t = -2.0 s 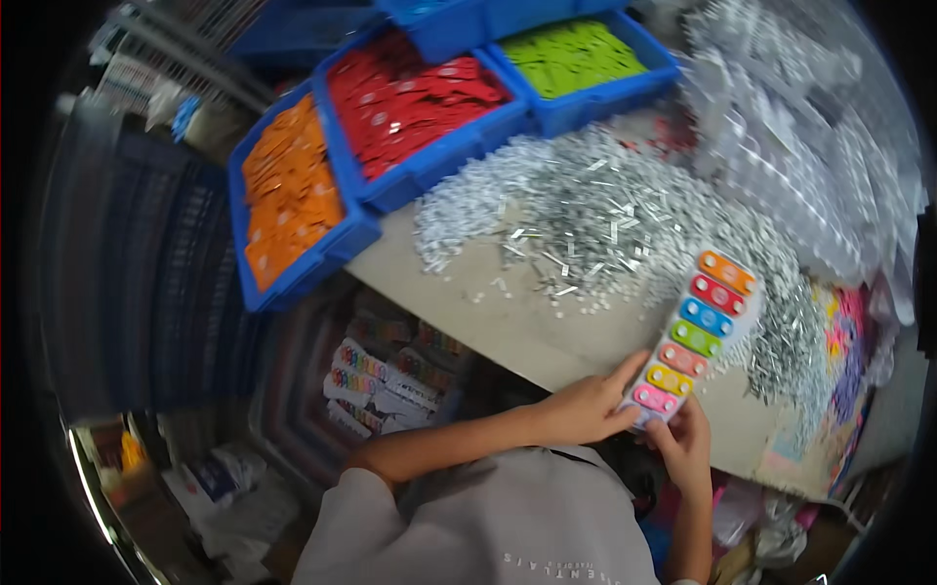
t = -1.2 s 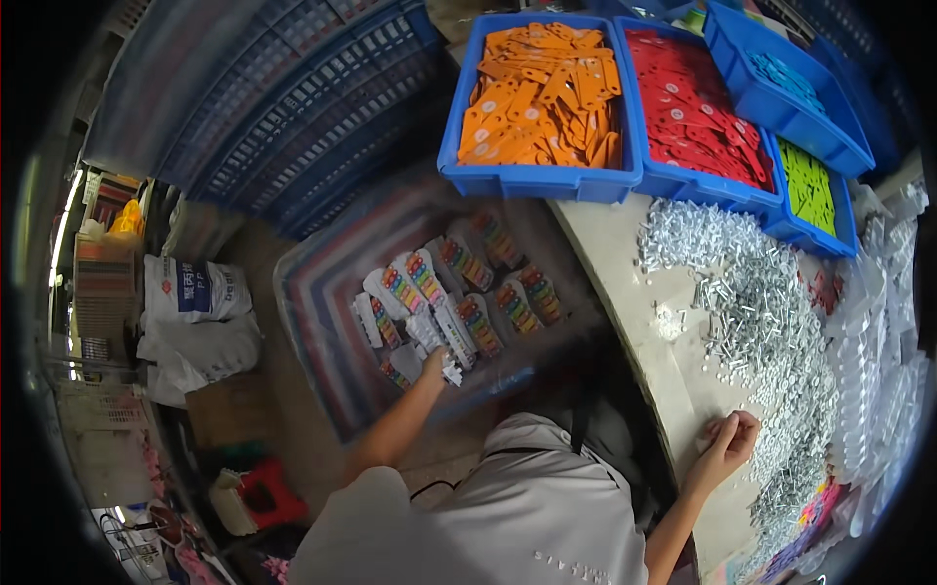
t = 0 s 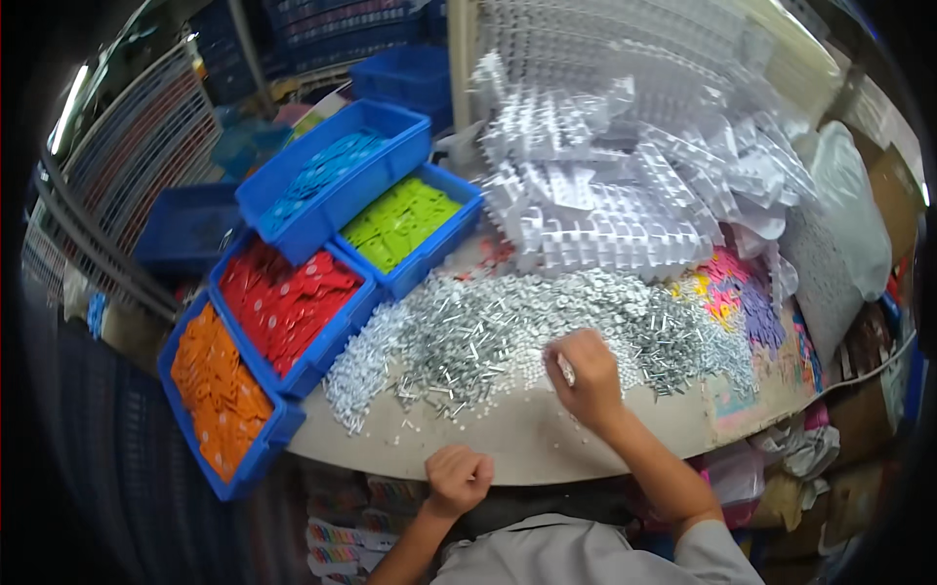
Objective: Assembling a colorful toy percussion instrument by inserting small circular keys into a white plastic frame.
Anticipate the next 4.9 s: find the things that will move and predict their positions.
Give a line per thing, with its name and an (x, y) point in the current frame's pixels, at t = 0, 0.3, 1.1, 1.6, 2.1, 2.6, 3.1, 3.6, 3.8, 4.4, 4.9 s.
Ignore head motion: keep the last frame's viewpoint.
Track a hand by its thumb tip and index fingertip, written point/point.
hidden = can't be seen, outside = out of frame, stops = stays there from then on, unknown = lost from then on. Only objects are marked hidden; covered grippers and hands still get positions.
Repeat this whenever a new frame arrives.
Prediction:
white plastic xylophone frame: (571, 186) (571, 186) (585, 163) (648, 247) (645, 314) (575, 399) stops
left hand: (484, 455)/(480, 468) (508, 449)/(500, 461) (493, 440)/(491, 451) (496, 439)/(498, 451) (522, 429)/(517, 412) (510, 335)/(513, 327) (519, 332)/(520, 327) (519, 336)/(520, 330) (521, 332)/(523, 327) (559, 348)/(555, 344) (572, 339)/(564, 331)
right hand: (551, 358)/(550, 351) (585, 213)/(584, 197) (595, 206)/(597, 190) (679, 320)/(687, 305) (689, 386)/(698, 369) (578, 488)/(575, 479) (641, 359)/(639, 350) (642, 350)/(645, 343) (645, 354)/(648, 347) (645, 350)/(644, 341) (665, 347)/(665, 342)

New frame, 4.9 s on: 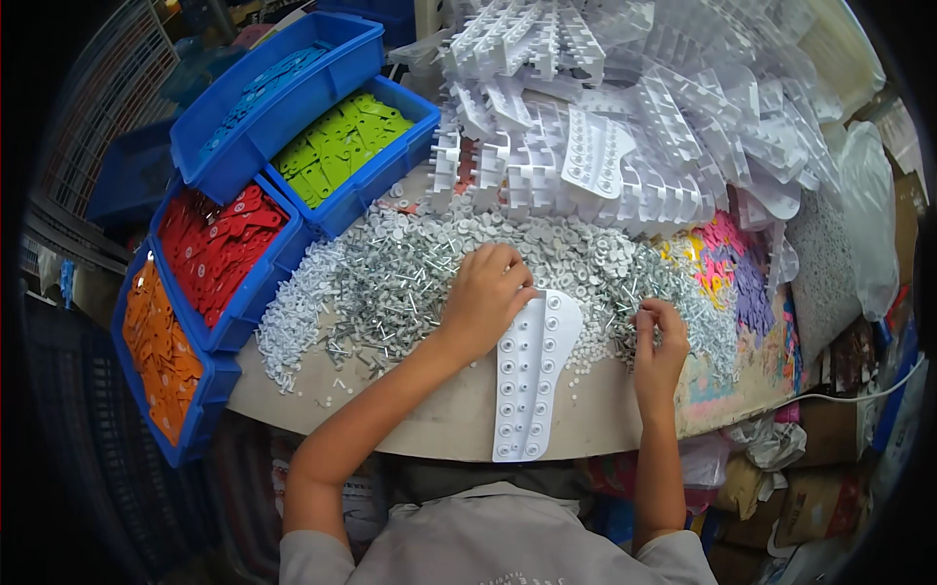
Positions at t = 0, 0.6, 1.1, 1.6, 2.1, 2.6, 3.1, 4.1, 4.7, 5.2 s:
left hand: (533, 294)/(523, 285) (464, 263)/(469, 253) (471, 278)/(473, 273) (491, 303)/(501, 290) (529, 344)/(526, 335) (491, 318)/(495, 304) (480, 269)/(486, 267) (464, 237)/(457, 233) (524, 346)/(531, 334) (528, 387)/(529, 380)
right hand: (643, 316)/(642, 311) (543, 326)/(541, 313) (533, 329)/(534, 318) (597, 314)/(603, 310) (600, 325)/(603, 320) (546, 364)/(543, 351) (551, 367)/(549, 356) (595, 327)/(606, 328) (611, 341)/(614, 340) (565, 397)/(568, 387)

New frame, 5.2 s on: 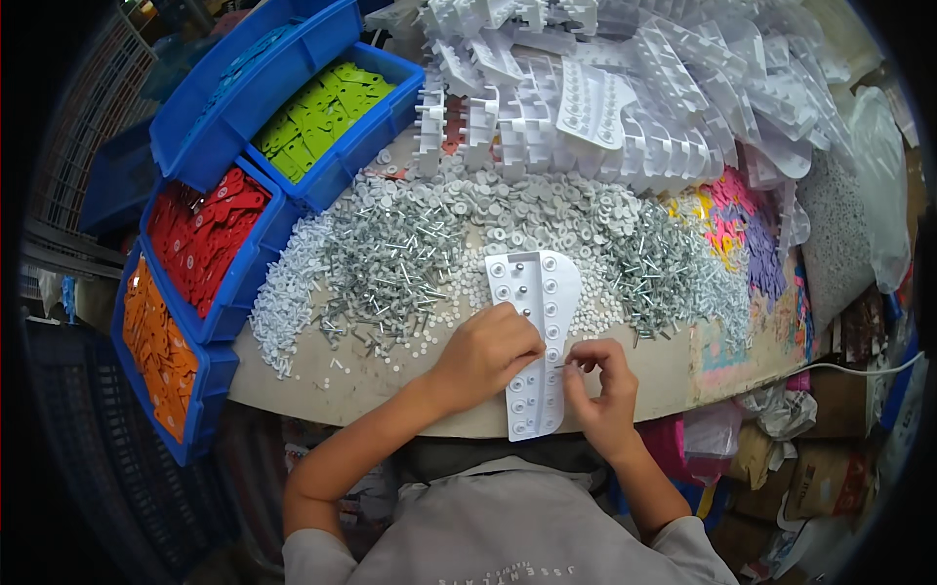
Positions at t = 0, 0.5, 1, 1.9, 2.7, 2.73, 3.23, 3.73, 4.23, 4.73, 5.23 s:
left hand: (533, 357)/(532, 350) (527, 365)/(529, 361) (446, 284)/(447, 278) (486, 318)/(496, 302) (527, 419)/(518, 415) (528, 421)/(521, 416) (527, 438)/(526, 427) (453, 284)/(452, 277) (484, 268)/(481, 260) (477, 271)/(478, 259) (502, 272)/(500, 264)
right hand: (571, 367)/(575, 356) (542, 386)/(544, 380) (543, 388)/(546, 378) (584, 381)/(585, 370) (544, 402)/(537, 398) (548, 400)/(540, 395) (565, 389)/(562, 379) (595, 262)/(595, 254) (592, 257)/(593, 248) (575, 268)/(578, 262) (559, 263)/(565, 262)

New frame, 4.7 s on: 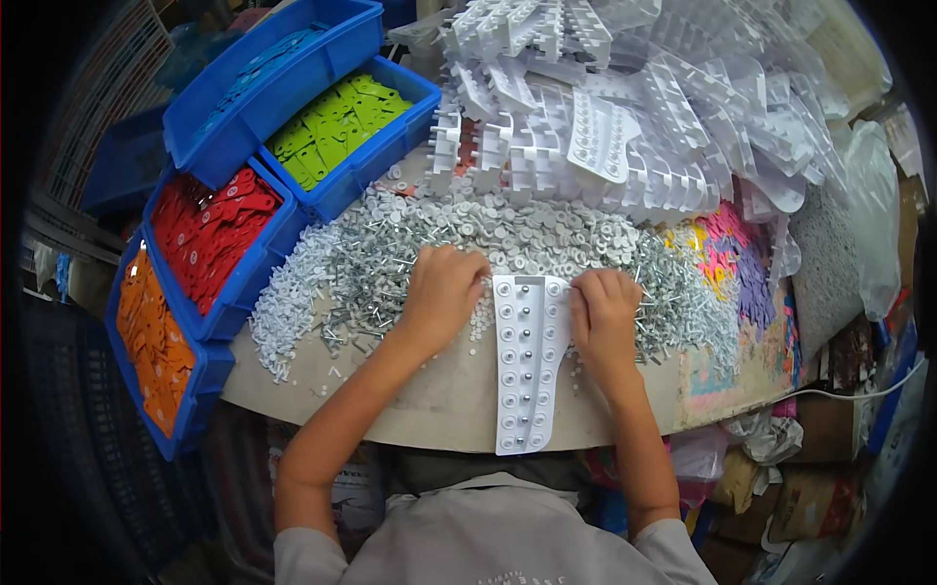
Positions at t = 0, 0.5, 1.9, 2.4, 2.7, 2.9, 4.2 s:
left hand: (480, 290)/(481, 279) (504, 293)/(503, 286) (496, 273)/(488, 267) (479, 268)/(473, 265) (483, 279)/(477, 272) (484, 282)/(481, 273) (506, 321)/(502, 314)
right hand: (575, 293)/(578, 288) (560, 288)/(565, 286) (593, 295)/(593, 288) (582, 298)/(584, 288) (585, 304)/(588, 293) (593, 315)/(595, 305) (559, 322)/(562, 318)

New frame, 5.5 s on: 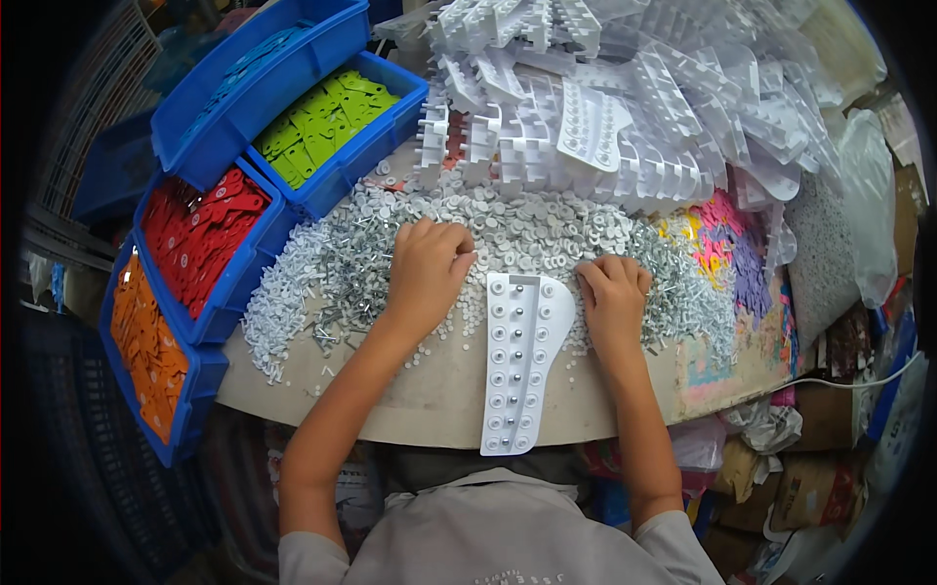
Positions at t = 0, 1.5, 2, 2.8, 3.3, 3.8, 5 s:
left hand: (471, 260)/(466, 254) (497, 336)/(496, 328) (472, 260)/(476, 251) (470, 282)/(473, 267) (491, 329)/(490, 323) (499, 356)/(498, 351) (482, 263)/(479, 257)
right hand: (585, 278)/(583, 270) (551, 328)/(554, 321) (552, 291)/(556, 288) (602, 287)/(602, 280) (595, 264)/(597, 257) (550, 359)/(548, 352) (595, 314)/(592, 308)

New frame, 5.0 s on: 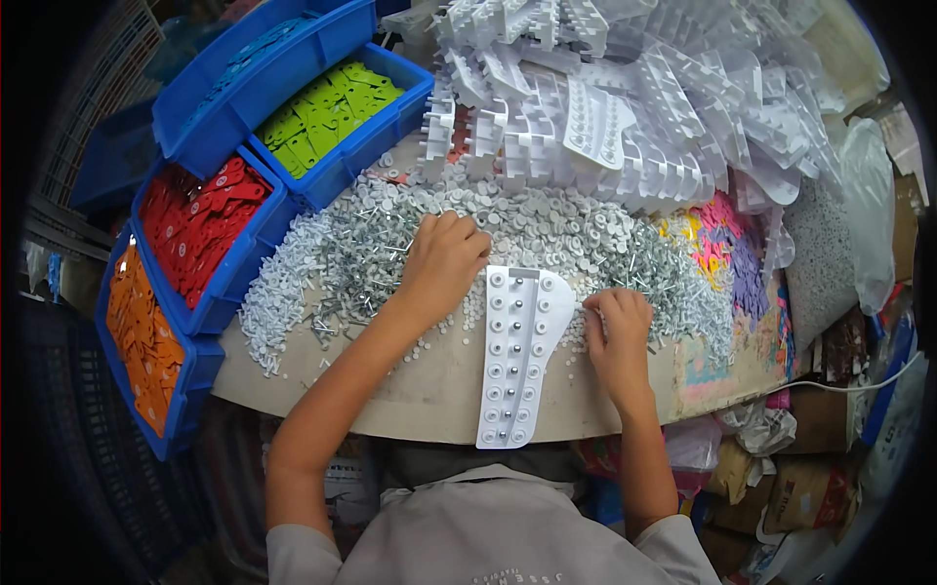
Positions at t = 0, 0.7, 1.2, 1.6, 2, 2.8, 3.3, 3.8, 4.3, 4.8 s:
left hand: (484, 258)/(481, 252) (497, 369)/(493, 363) (503, 373)/(497, 367) (499, 363)/(494, 357) (465, 263)/(462, 258) (485, 284)/(480, 274) (494, 400)/(495, 393) (496, 405)/(496, 391) (477, 324)/(473, 317) (480, 237)/(476, 230)
right hand: (596, 311)/(593, 306) (601, 274)/(600, 266) (542, 378)/(544, 370) (542, 376)/(540, 369) (543, 371)/(545, 367) (580, 276)/(584, 271) (544, 393)/(545, 384) (537, 401)/(539, 391) (543, 407)/(533, 390) (558, 377)/(560, 370)

